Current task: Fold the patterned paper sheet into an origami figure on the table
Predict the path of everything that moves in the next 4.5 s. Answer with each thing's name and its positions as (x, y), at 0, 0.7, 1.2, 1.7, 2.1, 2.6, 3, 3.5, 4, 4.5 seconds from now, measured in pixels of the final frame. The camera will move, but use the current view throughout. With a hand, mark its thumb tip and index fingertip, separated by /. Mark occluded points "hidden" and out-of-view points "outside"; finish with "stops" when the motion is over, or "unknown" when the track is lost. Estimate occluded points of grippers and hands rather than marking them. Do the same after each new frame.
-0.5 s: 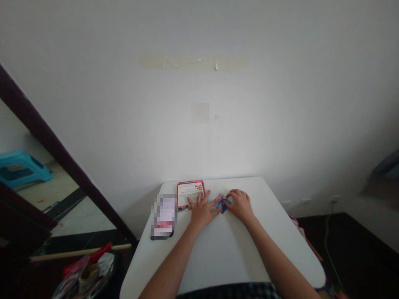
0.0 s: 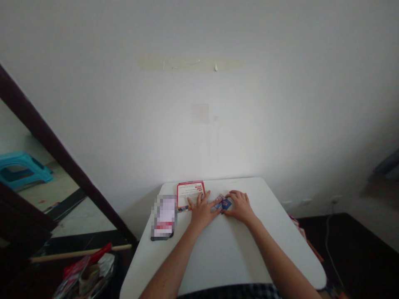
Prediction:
right hand: (225, 211)/(226, 198) (225, 208)/(225, 197) (227, 204)/(224, 197) (228, 203)/(223, 197) (227, 204)/(222, 199) (228, 204)/(222, 202) (224, 208)/(222, 206) (225, 206)/(223, 207) (225, 209)/(227, 209) (228, 207)/(228, 208)

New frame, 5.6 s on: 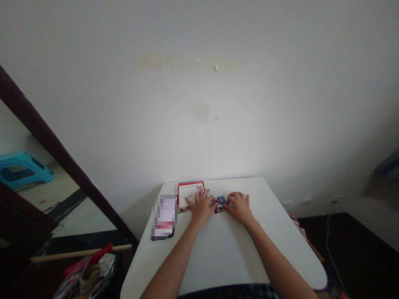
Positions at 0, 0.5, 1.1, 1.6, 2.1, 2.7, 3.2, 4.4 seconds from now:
left hand: (216, 205)/(215, 202) (216, 205)/(216, 202) (216, 207)/(216, 201) (216, 207)/(216, 202) (216, 206)/(216, 202) (219, 209)/(216, 204) (220, 210)/(221, 203) (221, 212)/(224, 207)
right hand: (225, 205)/(227, 205) (225, 205)/(224, 200) (226, 203)/(223, 202) (224, 203)/(224, 202) (224, 203)/(225, 203) (224, 202)/(224, 201) (225, 201)/(223, 200) (228, 198)/(227, 198)

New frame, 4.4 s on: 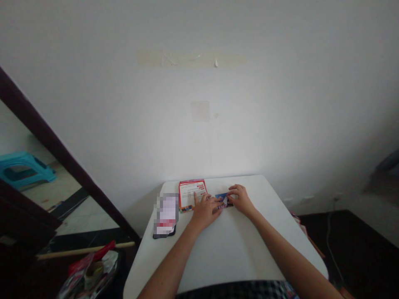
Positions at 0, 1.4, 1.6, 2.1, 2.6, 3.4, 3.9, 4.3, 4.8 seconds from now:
right hand: (229, 196)/(227, 195) (229, 195)/(229, 194) (229, 194)/(229, 193) (232, 193)/(231, 192) (230, 195)/(232, 194) (230, 194)/(230, 195) (229, 197)/(230, 195) (229, 201)/(230, 194) (227, 207)/(230, 195)

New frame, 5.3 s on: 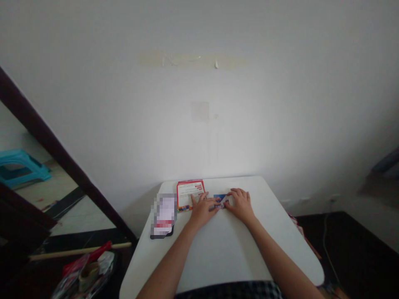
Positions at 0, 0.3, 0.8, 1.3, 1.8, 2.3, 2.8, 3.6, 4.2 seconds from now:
folded patterned paper: (221, 201) (221, 201) (221, 201) (221, 201) (222, 201) (222, 203) (222, 203) (223, 200) (228, 192)
left hand: (219, 209)/(221, 205) (219, 209)/(221, 205) (219, 209)/(221, 205) (219, 209)/(221, 206) (219, 209)/(221, 206) (214, 207)/(218, 201) (218, 207)/(217, 204) (215, 205)/(214, 196) (215, 204)/(214, 194)
right hand: (227, 203)/(228, 196) (225, 206)/(228, 196) (228, 205)/(227, 204) (229, 197)/(227, 196) (229, 195)/(228, 195) (228, 199)/(226, 196) (227, 200)/(227, 198) (228, 198)/(229, 197) (233, 196)/(232, 194)

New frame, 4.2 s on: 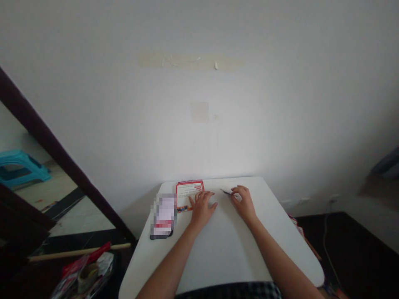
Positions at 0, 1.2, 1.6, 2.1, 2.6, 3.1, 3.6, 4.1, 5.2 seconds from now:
folded patterned paper: (228, 193) (219, 201) stops
left hand: (214, 204)/(214, 194) (217, 205)/(217, 197) (216, 205)/(217, 198) (218, 206)/(218, 198) (218, 210)/(219, 200) (221, 215)/(218, 203) (220, 214)/(218, 203) (220, 215)/(218, 203) (222, 212)/(218, 202)
right hand: (233, 196)/(232, 194) (227, 203)/(221, 199) (236, 205)/(224, 198) (227, 201)/(225, 200) stops

